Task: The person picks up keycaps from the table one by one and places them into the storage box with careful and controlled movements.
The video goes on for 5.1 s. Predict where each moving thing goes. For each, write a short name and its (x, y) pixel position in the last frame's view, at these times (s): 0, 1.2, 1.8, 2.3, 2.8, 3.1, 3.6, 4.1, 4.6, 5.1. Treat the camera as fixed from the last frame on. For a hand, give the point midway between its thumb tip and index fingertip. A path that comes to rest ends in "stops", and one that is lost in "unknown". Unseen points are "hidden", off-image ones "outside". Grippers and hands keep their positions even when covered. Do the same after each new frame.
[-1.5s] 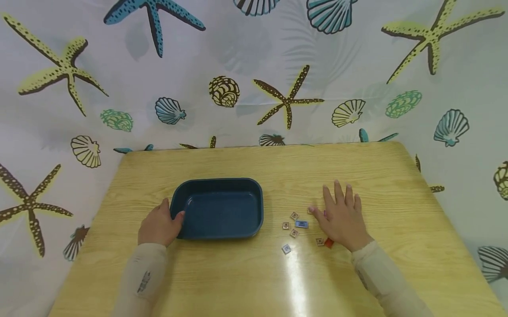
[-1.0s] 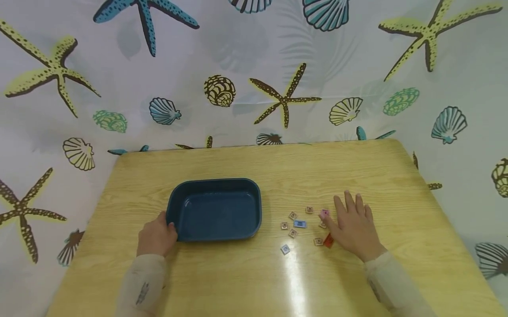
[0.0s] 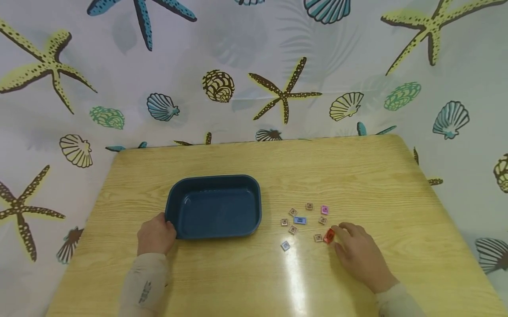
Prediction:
red keycap: (329, 236) (328, 236) (273, 200) (234, 197) stops
right hand: (330, 232) (326, 234) (276, 200) (240, 196) (245, 192) (253, 189) (264, 187) (284, 183) (301, 193) (302, 215)

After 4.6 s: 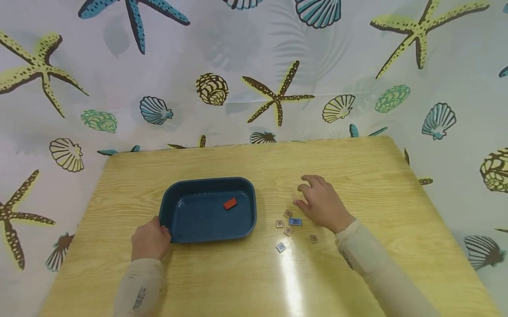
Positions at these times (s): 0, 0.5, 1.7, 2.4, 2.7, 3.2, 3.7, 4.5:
blue rectangular keycap: (295, 222) (295, 222) (290, 214) (246, 200) (234, 204) (232, 216) (236, 218) (238, 219)
right hand: (296, 195) (297, 217) (291, 213) (252, 199) (241, 202) (236, 206) (240, 206) (253, 202)

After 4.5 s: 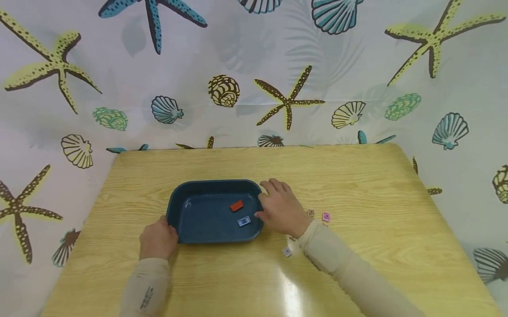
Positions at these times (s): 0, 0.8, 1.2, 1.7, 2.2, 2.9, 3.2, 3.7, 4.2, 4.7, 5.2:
pink keycap: (326, 217) (326, 217) (326, 216) (324, 218) (321, 216) (316, 213) (316, 213) (305, 205) (260, 196) (240, 204) (242, 214)
right hand: (260, 205) (323, 212) (326, 217) (326, 217) (322, 215) (314, 210) (314, 212) (305, 203) (263, 195) (244, 199) (250, 200)

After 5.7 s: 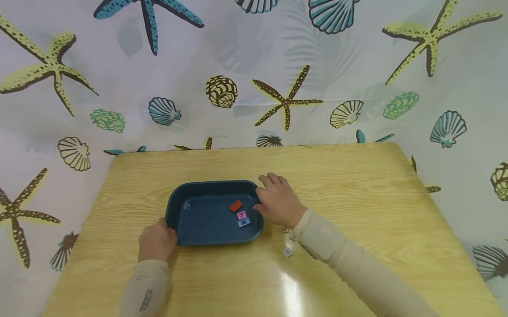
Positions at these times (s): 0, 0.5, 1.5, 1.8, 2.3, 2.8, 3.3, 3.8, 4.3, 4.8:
beige square keycap: (320, 229) (320, 229) (320, 229) (319, 228) (319, 229) (314, 221) (276, 205) (247, 205) (251, 202) (248, 201)
right hand: (259, 199) (284, 198) (319, 224) (317, 226) (318, 227) (312, 219) (277, 204) (251, 203) (254, 201) (257, 201)

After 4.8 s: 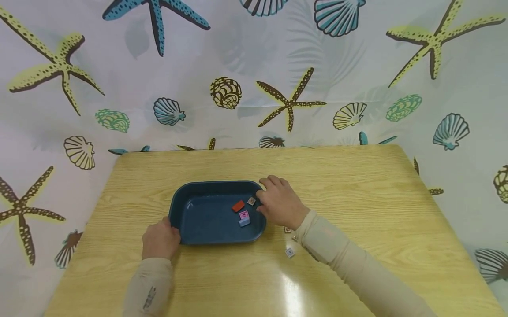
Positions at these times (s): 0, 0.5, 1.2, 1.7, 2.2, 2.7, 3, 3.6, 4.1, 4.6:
beige square keycap: hidden hidden hidden (295, 218) (297, 219) (300, 218) (297, 211) (263, 201) (255, 206) (255, 204)
right hand: (260, 201) (273, 201) (295, 208) (295, 217) (298, 217) (301, 216) (298, 208) (269, 198) (257, 202) (263, 202)

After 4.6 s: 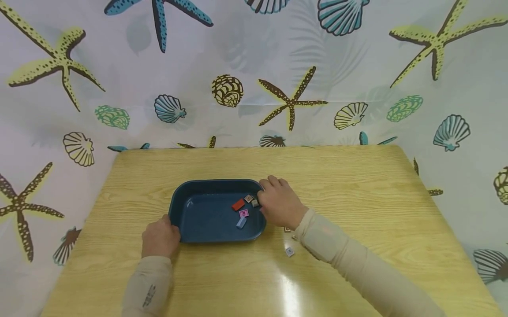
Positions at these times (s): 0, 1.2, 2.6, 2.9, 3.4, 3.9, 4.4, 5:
beige square keycap: (322, 245) (322, 245) (321, 243) (320, 243) (313, 229) (270, 206) (255, 209) (255, 216)
right hand: (263, 201) (302, 214) (321, 242) (320, 242) (312, 226) (271, 204) (256, 204) (264, 205)

